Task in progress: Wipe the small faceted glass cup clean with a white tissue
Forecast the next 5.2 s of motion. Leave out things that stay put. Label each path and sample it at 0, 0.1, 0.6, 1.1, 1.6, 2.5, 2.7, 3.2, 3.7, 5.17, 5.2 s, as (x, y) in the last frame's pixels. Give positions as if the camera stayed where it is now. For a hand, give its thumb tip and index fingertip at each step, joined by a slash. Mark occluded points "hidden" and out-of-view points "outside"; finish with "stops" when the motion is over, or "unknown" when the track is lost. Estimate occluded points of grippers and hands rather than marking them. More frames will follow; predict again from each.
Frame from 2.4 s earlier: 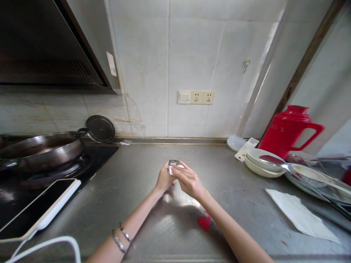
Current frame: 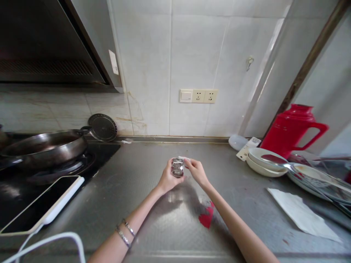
small folded white tissue: (182, 158) (182, 157) (180, 160) (180, 160) (178, 164) (177, 165) (174, 168) (173, 168) (175, 165) stops
right hand: (184, 159)/(180, 160) (184, 160)/(180, 160) (184, 163)/(178, 161) (184, 163)/(179, 161) (182, 168)/(176, 165) (182, 170)/(174, 168) (181, 172)/(173, 170) (180, 174)/(173, 171) (181, 171)/(174, 167) stops

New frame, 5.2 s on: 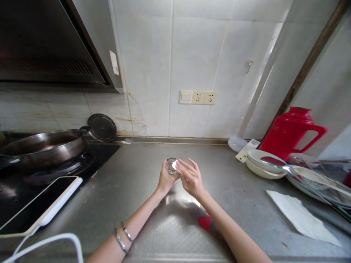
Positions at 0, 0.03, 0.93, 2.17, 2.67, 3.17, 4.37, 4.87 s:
small faceted glass cup: (172, 166) (172, 166) (173, 167) hidden (177, 169) (178, 170) (176, 174) (176, 175)
small folded white tissue: (174, 165) (174, 165) (176, 165) (170, 173) (180, 159) (181, 160) (175, 165) (173, 168)
right hand: (181, 172)/(174, 167) (181, 173)/(174, 167) (182, 172)/(175, 168) (177, 179)/(170, 176) (183, 163)/(178, 160) (178, 168)/(176, 161) (180, 172)/(173, 168) (178, 175)/(171, 173)

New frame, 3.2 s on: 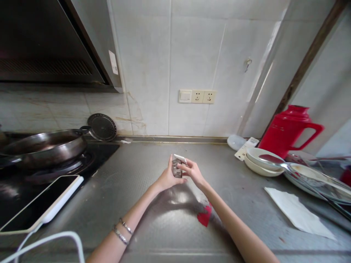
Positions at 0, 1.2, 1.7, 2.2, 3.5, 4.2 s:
small folded white tissue: (180, 158) (175, 163) (172, 165) (172, 165) (173, 163) (178, 160)
left hand: (185, 178)/(176, 156) (184, 181)/(178, 162) (185, 179)/(179, 162) (185, 180)/(178, 162) stops
right hand: (178, 166)/(175, 159) (179, 170)/(173, 165) (178, 173)/(170, 170) (179, 172)/(172, 167) (181, 171)/(173, 164) (183, 167)/(176, 162)

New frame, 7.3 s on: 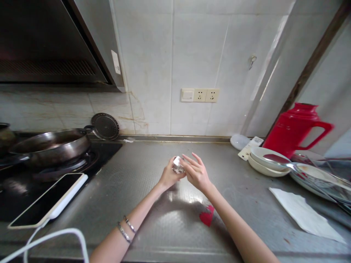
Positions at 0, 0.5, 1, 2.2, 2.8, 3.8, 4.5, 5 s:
right hand: (187, 167)/(178, 165) (187, 166)/(178, 164) (184, 171)/(174, 168) (184, 168)/(177, 164) (181, 163)/(179, 156) (185, 161)/(180, 159) (187, 161)/(183, 159) (186, 168)/(175, 162)

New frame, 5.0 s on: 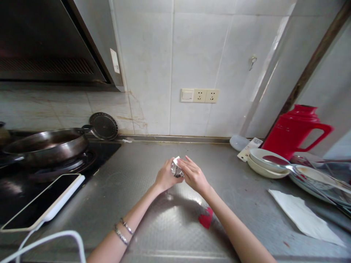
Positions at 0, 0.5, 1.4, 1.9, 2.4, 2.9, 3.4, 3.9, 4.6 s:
small folded white tissue: (177, 161) (174, 167) (173, 164) (181, 157) (172, 164) (177, 159) (184, 156) (175, 156) (180, 158)
left hand: (182, 178)/(178, 159) (183, 175)/(177, 161) (183, 174)/(177, 164) (184, 174)/(177, 163) (183, 170)/(180, 167) (184, 171)/(179, 164) (182, 168)/(178, 164) (180, 165)/(180, 165) (184, 177)/(172, 155)
right hand: (185, 170)/(175, 163) (183, 173)/(173, 168) (183, 172)/(172, 167) (187, 163)/(180, 157) (182, 171)/(173, 165) (184, 166)/(177, 160) (189, 160)/(184, 158) (178, 177)/(175, 156) (177, 168)/(176, 160)

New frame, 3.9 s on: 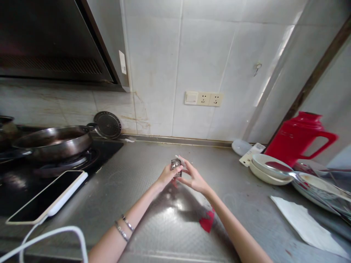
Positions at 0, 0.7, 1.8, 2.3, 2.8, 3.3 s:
small folded white tissue: (179, 157) (183, 160) (182, 163) (184, 162) (190, 158) (180, 162)
left hand: (183, 166)/(183, 166) (186, 179)/(175, 156) (184, 180)/(182, 165) (187, 180)/(181, 163) (183, 176)/(181, 169) (170, 161)/(182, 167)
right hand: (181, 178)/(179, 157) (181, 170)/(180, 162) (184, 171)/(177, 169) (186, 165)/(181, 163) (194, 160)/(190, 158) (182, 167)/(177, 162)

